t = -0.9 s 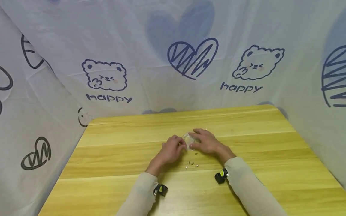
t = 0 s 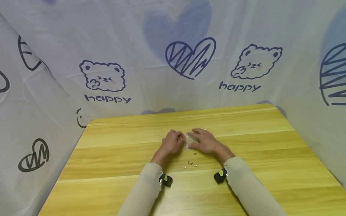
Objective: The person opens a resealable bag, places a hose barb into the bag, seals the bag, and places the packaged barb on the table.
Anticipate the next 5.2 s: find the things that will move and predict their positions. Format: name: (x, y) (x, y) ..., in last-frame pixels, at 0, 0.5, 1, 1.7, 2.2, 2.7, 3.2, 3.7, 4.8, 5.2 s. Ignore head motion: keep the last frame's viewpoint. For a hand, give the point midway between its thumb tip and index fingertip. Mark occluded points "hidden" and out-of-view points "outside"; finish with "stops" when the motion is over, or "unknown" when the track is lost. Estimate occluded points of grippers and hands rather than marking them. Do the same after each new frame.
left hand: (183, 137) (182, 136) (181, 141) (184, 155) (187, 161) (187, 161) (183, 151) (181, 141) (183, 138) (184, 143)

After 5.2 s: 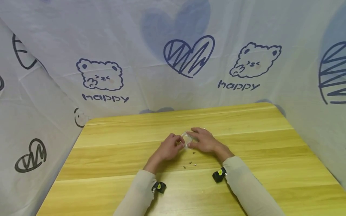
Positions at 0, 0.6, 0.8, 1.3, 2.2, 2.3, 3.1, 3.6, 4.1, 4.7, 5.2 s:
left hand: (183, 142) (183, 154) (184, 156) (183, 166) (181, 158) (180, 155) (178, 139) (181, 137) (182, 139) (185, 149) (190, 153)

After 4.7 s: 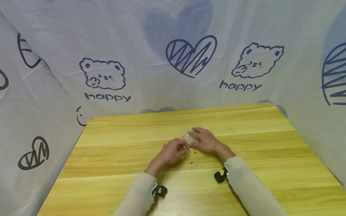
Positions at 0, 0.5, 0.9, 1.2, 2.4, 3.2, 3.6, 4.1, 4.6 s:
left hand: (187, 148) (192, 153) (192, 154) (193, 155) (184, 147) (182, 138) (182, 138) (182, 138) (183, 143)

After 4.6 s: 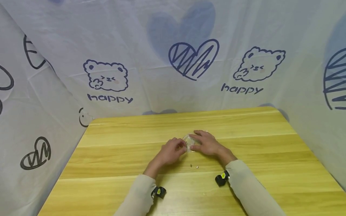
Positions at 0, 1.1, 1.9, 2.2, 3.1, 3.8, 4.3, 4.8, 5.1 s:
left hand: (184, 145) (190, 163) (189, 161) (185, 152) (183, 140) (183, 140) (185, 145) (190, 154) (193, 160)

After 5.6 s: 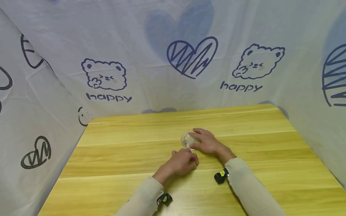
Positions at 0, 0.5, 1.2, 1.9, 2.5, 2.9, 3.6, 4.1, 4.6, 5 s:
clear resealable plastic bag: (189, 140) (189, 140) (189, 140) (190, 141) (190, 140) (190, 141) (192, 143) (191, 146) (190, 149) (190, 149)
left hand: (194, 163) (194, 162) (186, 145) (184, 138) (183, 141) (184, 145) (182, 144) (181, 139) (180, 134) (180, 132)

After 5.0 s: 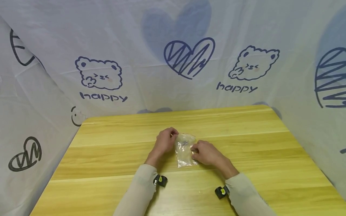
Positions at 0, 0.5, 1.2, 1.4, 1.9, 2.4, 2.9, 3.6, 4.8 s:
clear resealable plastic bag: (186, 150) (186, 150) (188, 142) (189, 141) (188, 139) (188, 131) (188, 131) (190, 136) (188, 137)
left hand: (176, 132) (177, 130) (176, 126) (177, 126) (176, 124) (182, 135) (182, 136) (177, 126) (177, 127)
right hand: (190, 152) (190, 151) (196, 131) (195, 128) (194, 131) (197, 122) (198, 121) (196, 126) (195, 126)

